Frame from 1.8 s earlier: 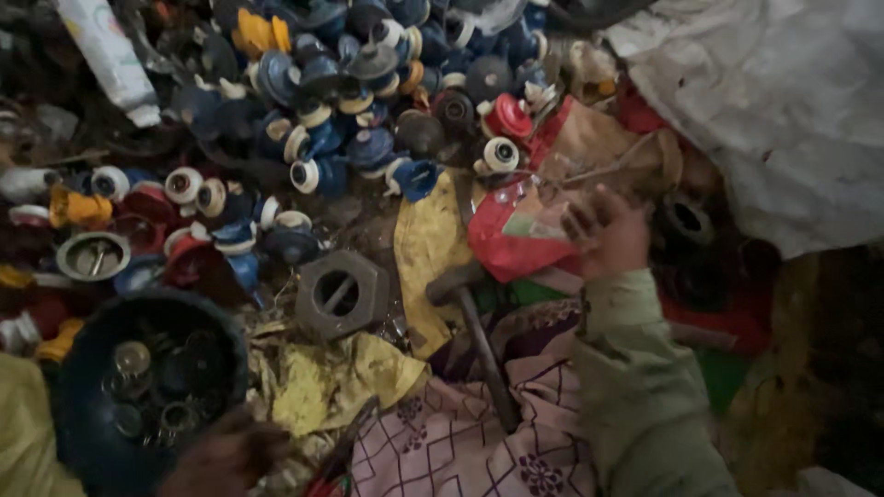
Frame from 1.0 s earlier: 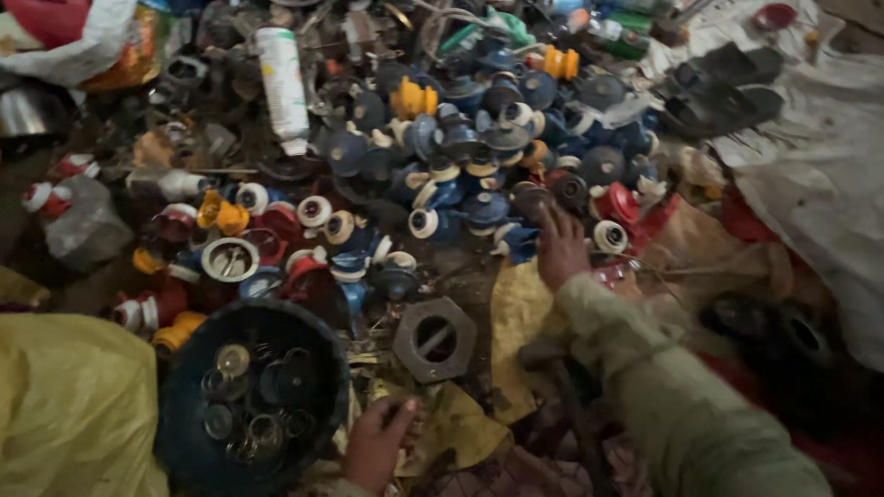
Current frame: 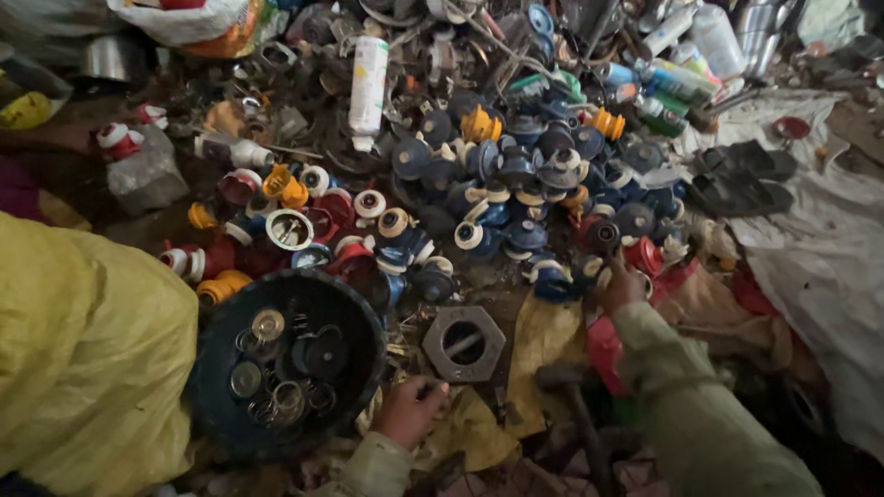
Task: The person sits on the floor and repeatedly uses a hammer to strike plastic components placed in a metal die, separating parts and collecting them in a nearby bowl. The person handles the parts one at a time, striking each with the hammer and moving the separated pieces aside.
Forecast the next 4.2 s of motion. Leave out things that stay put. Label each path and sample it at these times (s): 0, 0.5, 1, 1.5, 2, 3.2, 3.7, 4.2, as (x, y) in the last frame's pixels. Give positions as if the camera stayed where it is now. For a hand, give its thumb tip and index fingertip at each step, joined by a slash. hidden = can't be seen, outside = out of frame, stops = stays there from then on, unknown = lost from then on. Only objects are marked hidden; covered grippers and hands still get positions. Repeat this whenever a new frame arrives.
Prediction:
metal hammer: (575, 403) (575, 403) (575, 403) (575, 403) (574, 418) (565, 356) (490, 387) (482, 387)
dark blue plastic cap with white end: (608, 273) (627, 326) (511, 350) (472, 390) (439, 380) (443, 363) (442, 369) (439, 373)
left hand: (448, 386)/(444, 393) (449, 394)/(443, 397) (455, 400)/(442, 394) (510, 441)/(485, 376) (480, 405)/(445, 380) (461, 404)/(438, 390) (467, 402)/(438, 387) (468, 406)/(440, 392)
right hand: (591, 286)/(607, 249) (611, 362)/(651, 318) (508, 375)/(532, 352) (525, 443)/(513, 402) (554, 410)/(579, 409) (564, 416)/(561, 383) (504, 439)/(509, 403) (498, 433)/(499, 420)

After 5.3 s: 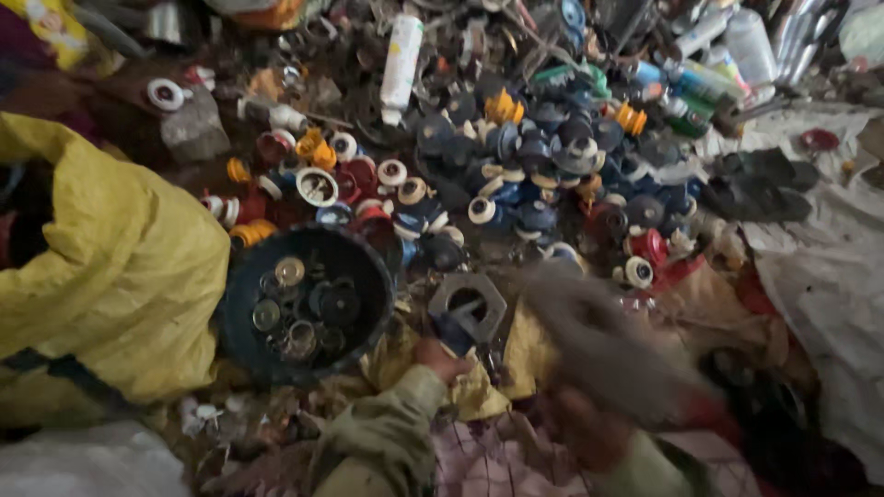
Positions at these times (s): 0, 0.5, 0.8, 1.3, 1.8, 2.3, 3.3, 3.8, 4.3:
metal hammer: (601, 352) (602, 322) (479, 345) (668, 366) (550, 328) (474, 355) (538, 337) (475, 336) (657, 351)
dark blue plastic cap with white end: (453, 333) (451, 334) (449, 336) (457, 337) (445, 340) (420, 331) (447, 336) stops
left hand: (470, 366)/(454, 368) (474, 359)/(454, 367) (472, 368)/(454, 372) (475, 370)/(457, 372) (468, 367)/(453, 369) (455, 361)/(436, 352) (460, 368)/(440, 366) (466, 365)/(450, 364) (464, 367)/(448, 361)
right hand: (552, 386)/(548, 373) (582, 379)/(570, 387) (490, 378)/(502, 396) (557, 365)/(536, 371) (559, 384)/(552, 389) (488, 389)/(507, 412) (530, 367)/(535, 391) (487, 381)/(496, 377) (544, 381)/(538, 394)

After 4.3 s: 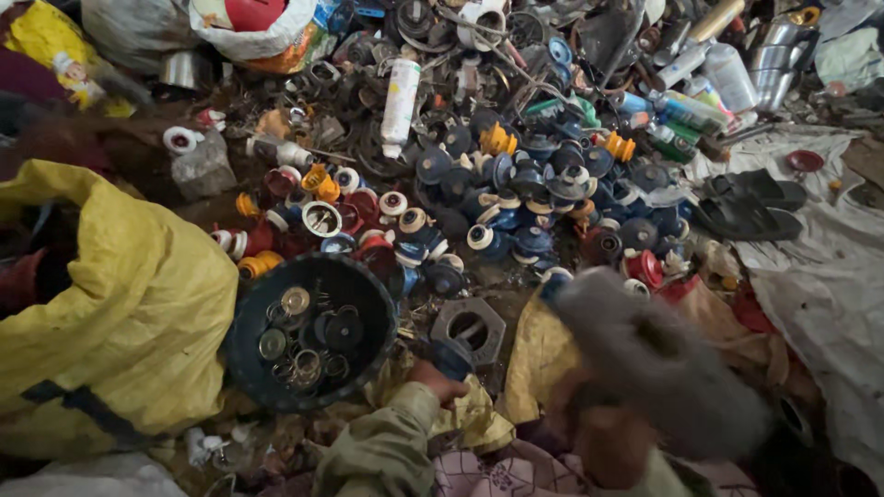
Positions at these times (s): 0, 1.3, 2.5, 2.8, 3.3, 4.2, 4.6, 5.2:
metal hammer: (649, 366) (674, 348) (554, 370) (491, 352) (471, 358) (551, 369) (536, 356) (483, 362)
dark blue plastic cap with white end: (447, 359) (448, 359) (449, 358) (441, 358) (426, 368) (448, 359) (452, 361) (452, 367)
left hand: (465, 388)/(448, 382) (466, 389)/(450, 396) (460, 385)/(438, 362) (456, 389)/(446, 357) (448, 386)/(422, 357) (441, 369)/(416, 339) (447, 373)/(420, 342) (451, 380)/(430, 351)
right hand: (541, 398)/(536, 412) (594, 388)/(582, 382) (531, 393)/(524, 401) (510, 383)/(509, 406) (486, 394)/(504, 408) (529, 376)/(534, 396) (523, 384)/(540, 412) (497, 395)/(506, 418)

